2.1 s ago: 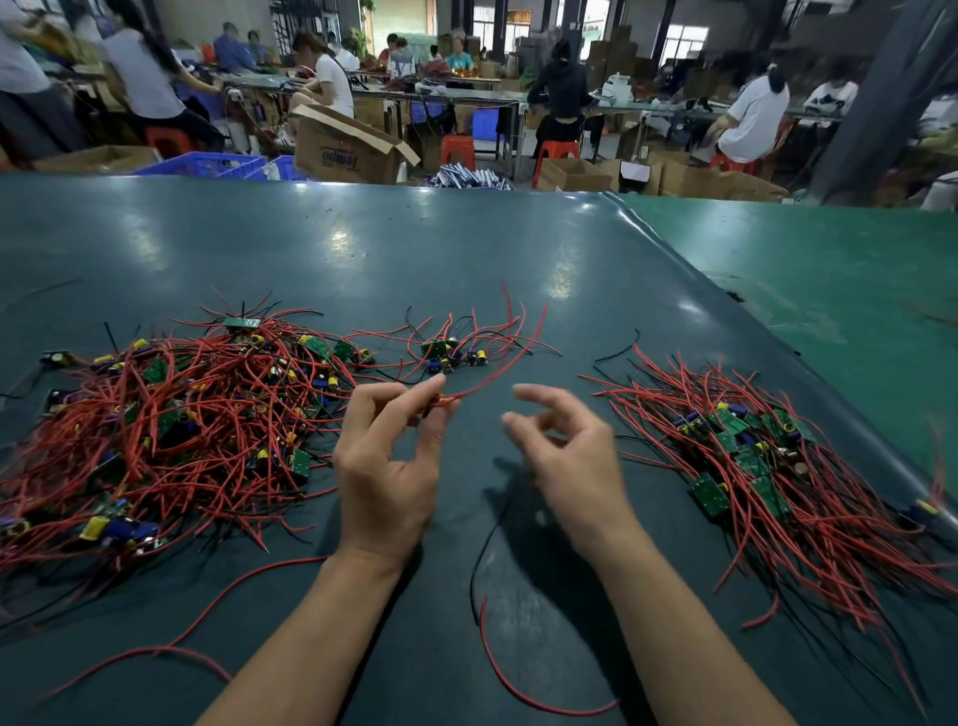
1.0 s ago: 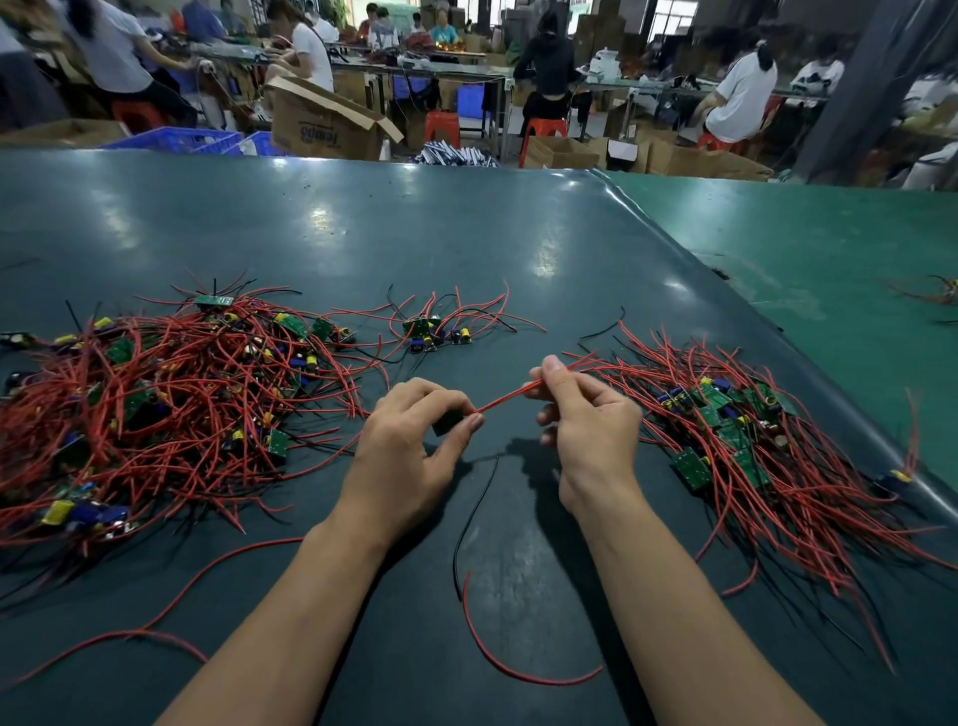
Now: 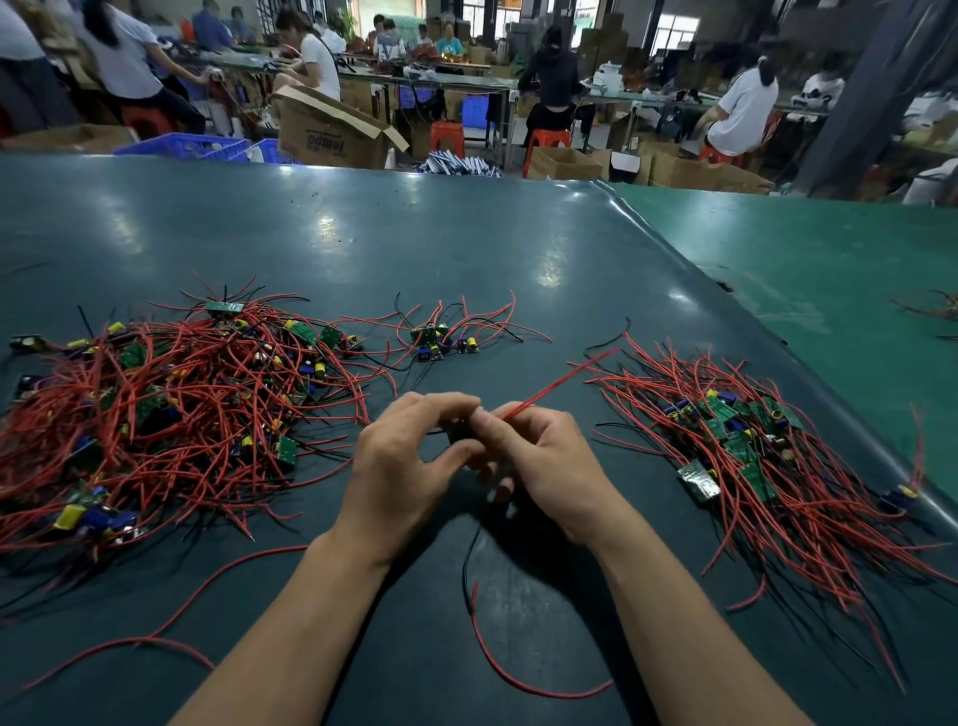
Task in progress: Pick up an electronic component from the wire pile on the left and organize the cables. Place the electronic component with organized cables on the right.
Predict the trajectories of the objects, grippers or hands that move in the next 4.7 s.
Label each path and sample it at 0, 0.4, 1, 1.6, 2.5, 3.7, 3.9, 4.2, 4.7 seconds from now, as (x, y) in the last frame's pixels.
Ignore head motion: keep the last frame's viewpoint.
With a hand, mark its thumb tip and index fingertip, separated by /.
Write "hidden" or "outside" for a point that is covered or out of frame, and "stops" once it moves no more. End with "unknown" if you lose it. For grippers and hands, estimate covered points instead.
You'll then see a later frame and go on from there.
small green circuit board with red and black wires: (461, 428) (485, 395) (712, 423) stops
small green circuit board with red and black wires: hidden hidden hidden hidden (280, 362) (478, 404) (478, 398) (475, 394) (489, 276)
left hand: (476, 448)/(471, 397) (436, 395)/(439, 387) (400, 383)/(399, 374) (312, 397)/(278, 373) (363, 351)/(353, 349) (470, 408)/(479, 383) (478, 413)/(475, 389) (465, 401)/(469, 398) (457, 401)/(467, 403)
right hand: (471, 415)/(470, 438) (494, 388)/(488, 421) (700, 377)/(650, 401) (612, 378)/(579, 397) (572, 377)/(548, 401) (501, 382)/(495, 399) (498, 383)/(495, 402) (479, 404)/(486, 402) (493, 310)/(491, 309)

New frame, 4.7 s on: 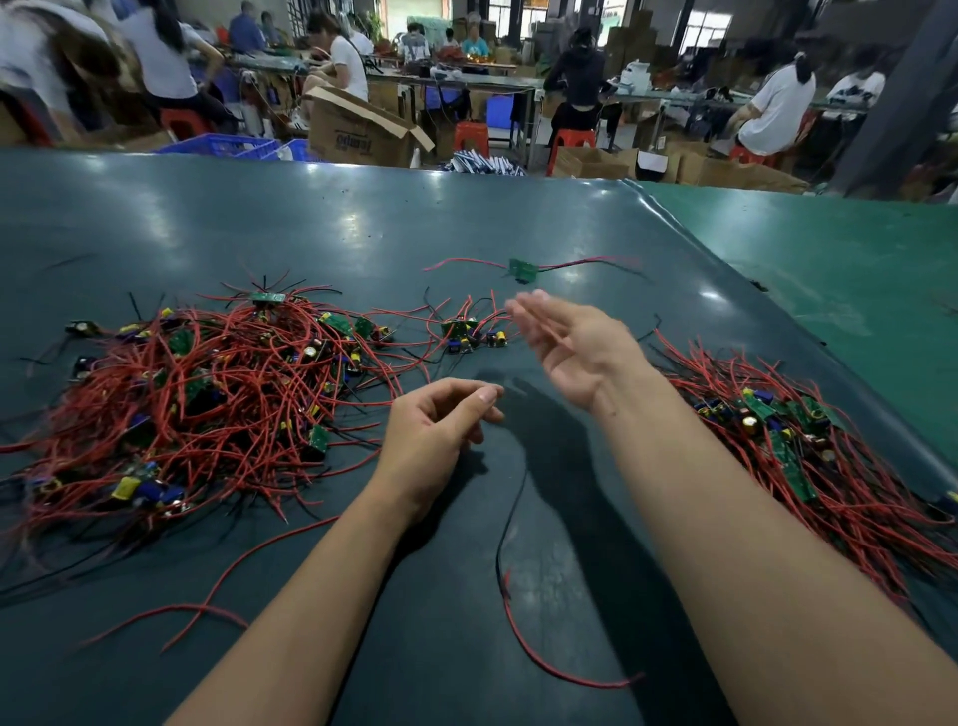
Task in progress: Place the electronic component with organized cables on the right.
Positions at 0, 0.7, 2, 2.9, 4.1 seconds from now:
small green circuit board with red and black wires: (522, 271) (470, 283) stops
small green circuit board with red and black wires: hidden hidden (564, 374) (581, 349) (507, 388)
left hand: (492, 393)/(501, 395) (459, 380)/(479, 391) (363, 339)/(367, 331) (397, 391)/(313, 364) (504, 410)/(507, 366)
right hand: (528, 303)/(527, 302) (296, 411)/(282, 398) (574, 370)/(564, 367) (593, 357)/(579, 351) (521, 384)/(509, 375)

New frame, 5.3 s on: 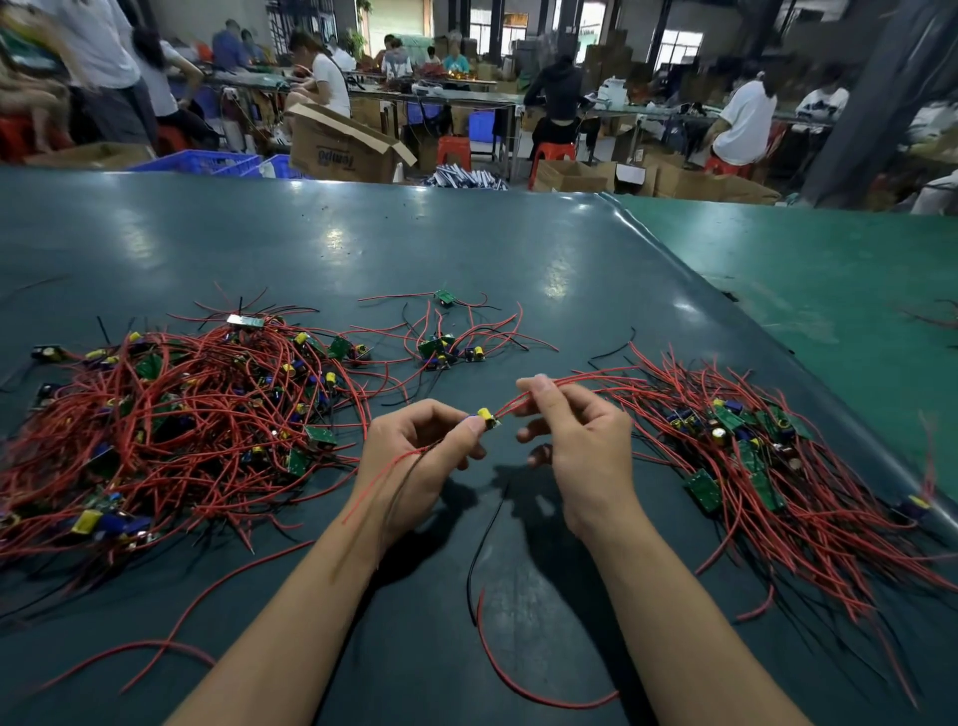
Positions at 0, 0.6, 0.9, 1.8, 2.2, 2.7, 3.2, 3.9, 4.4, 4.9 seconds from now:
small green circuit board with red and black wires: (482, 421) (492, 440) (492, 440) (454, 398) (428, 395) (471, 438) (477, 440) (478, 468) (477, 481) (484, 461)
left hand: (485, 423)/(479, 432) (497, 448)/(488, 449) (502, 445)/(488, 450) (458, 400)/(450, 417) (431, 396)/(412, 422) (488, 407)/(462, 419) (486, 417)/(497, 421) (493, 438)/(494, 469) (506, 455)/(497, 482) (495, 429)/(496, 458)
right hand: (530, 380)/(514, 391) (585, 388)/(589, 354) (616, 380)/(616, 352) (630, 381)/(605, 386) (497, 401)/(494, 378) (477, 403)/(468, 417) (496, 402)/(490, 415) (542, 380)/(531, 397) (578, 374)/(597, 411) (505, 395)/(485, 416)

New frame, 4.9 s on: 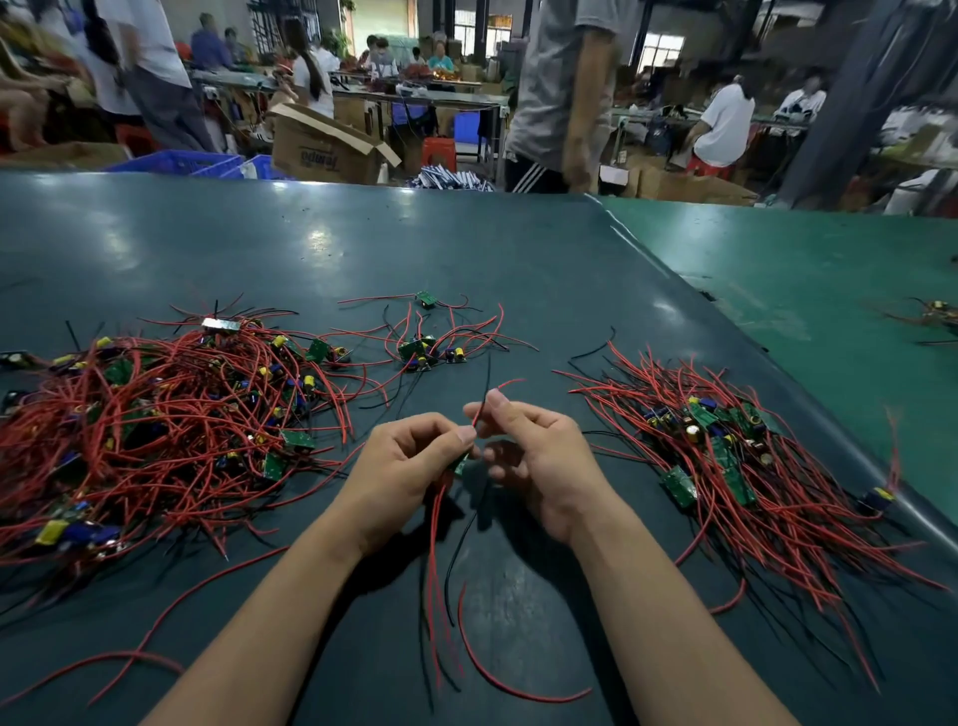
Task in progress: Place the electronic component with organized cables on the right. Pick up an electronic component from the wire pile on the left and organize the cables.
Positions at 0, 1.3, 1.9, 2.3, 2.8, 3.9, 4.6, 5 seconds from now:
small green circuit board with red and black wires: (461, 461) (533, 369) hidden hidden hidden hidden hidden hidden
small green circuit board with red and black wires: hidden hidden hidden hidden hidden (448, 437) (454, 410) (448, 408)
left hand: (471, 429)/(473, 458) (371, 368)/(417, 383) (398, 390)/(410, 399) (308, 424)/(281, 415) (331, 439)/(324, 411) (442, 414)/(445, 416) (432, 412)/(395, 374) (450, 430)/(438, 406)
right hand: (481, 395)/(461, 417) (511, 377)/(507, 396) (549, 388)/(524, 393) (548, 385)/(521, 397) (541, 389)/(515, 401) (457, 415)/(457, 420) (473, 404)/(468, 402) (477, 396)/(463, 390)

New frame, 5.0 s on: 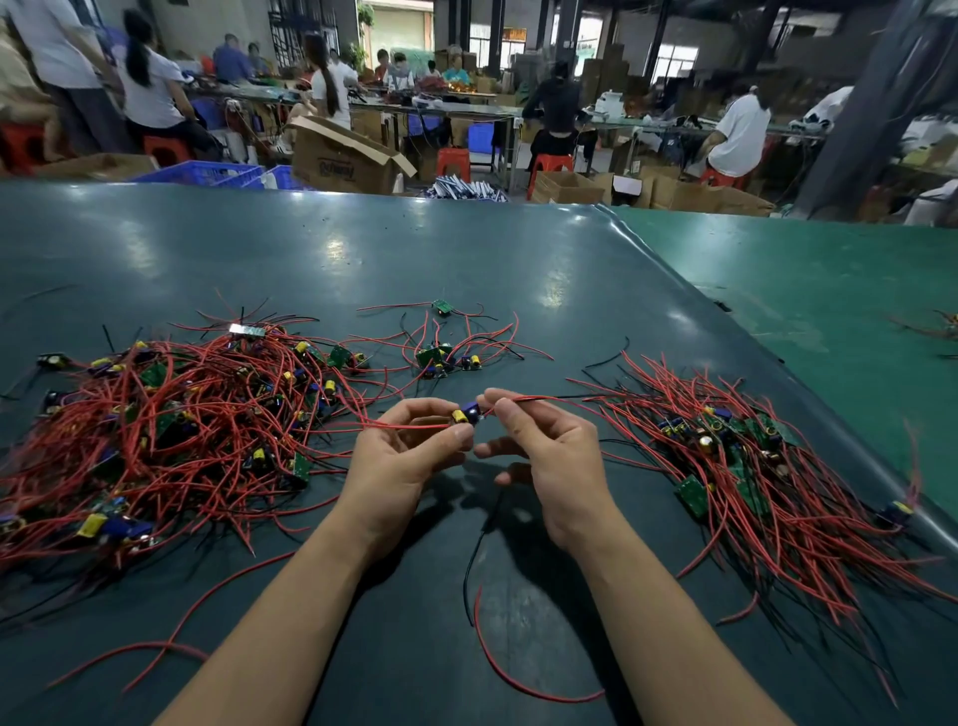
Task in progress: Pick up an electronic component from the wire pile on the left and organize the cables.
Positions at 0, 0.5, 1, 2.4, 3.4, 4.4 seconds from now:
small green circuit board with red and black wires: (467, 415) (474, 433) (484, 445) (479, 439) (481, 473) (457, 492)
left hand: (469, 436)/(457, 412) (484, 451)/(464, 434) (494, 465)/(473, 445) (490, 467)/(470, 441) (494, 450)/(511, 465) (479, 473)/(479, 495)
right hand: (496, 403)/(481, 397) (513, 413)/(496, 419) (534, 413)/(521, 384) (603, 413)/(593, 385) (500, 428)/(487, 453) (560, 409)/(554, 391)

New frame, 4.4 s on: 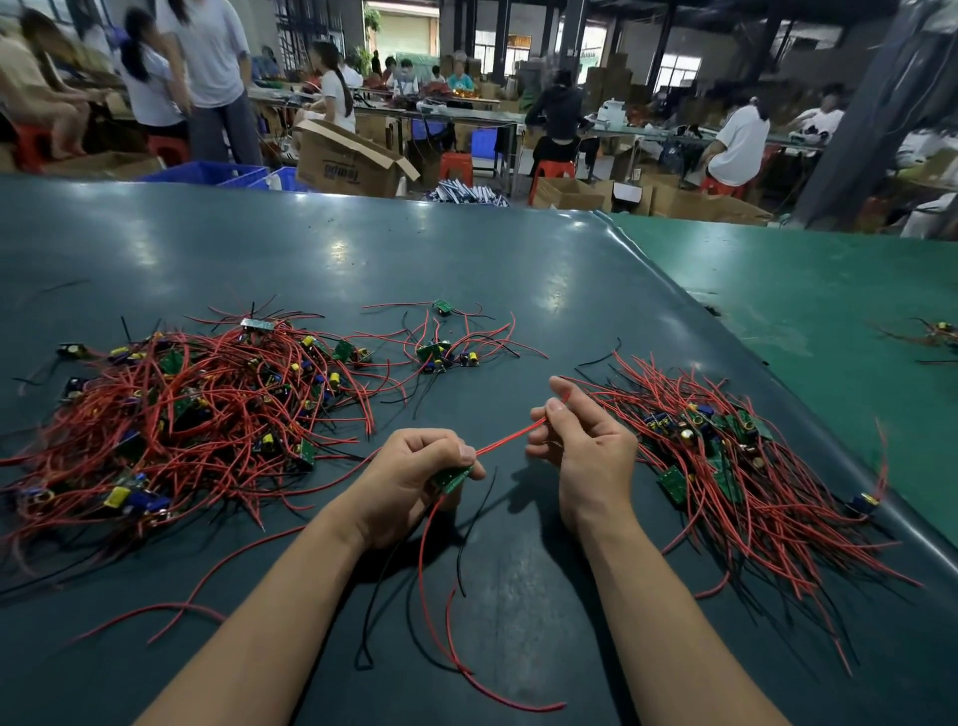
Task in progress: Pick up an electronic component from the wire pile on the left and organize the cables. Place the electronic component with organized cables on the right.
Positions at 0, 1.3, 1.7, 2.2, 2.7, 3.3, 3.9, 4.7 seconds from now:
small green circuit board with red and black wires: (454, 477) (447, 463) (471, 452) (748, 465) stops
small green circuit board with red and black wires: hidden hidden hidden hidden hidden hidden (343, 406) (464, 408)
left hand: (474, 458)/(473, 477) (458, 433)/(469, 456) (471, 427)/(494, 430) (364, 378)/(374, 395) (280, 406)/(262, 401) (454, 410)/(452, 406) (313, 413)/(308, 410) (508, 451)/(514, 427)
right hand: (551, 402)/(546, 384) (591, 391)/(574, 393) (442, 468)/(441, 482) (588, 403)/(585, 403) (499, 433)/(493, 443) (457, 465)/(458, 410) (459, 458)/(457, 454) (470, 444)/(465, 383)

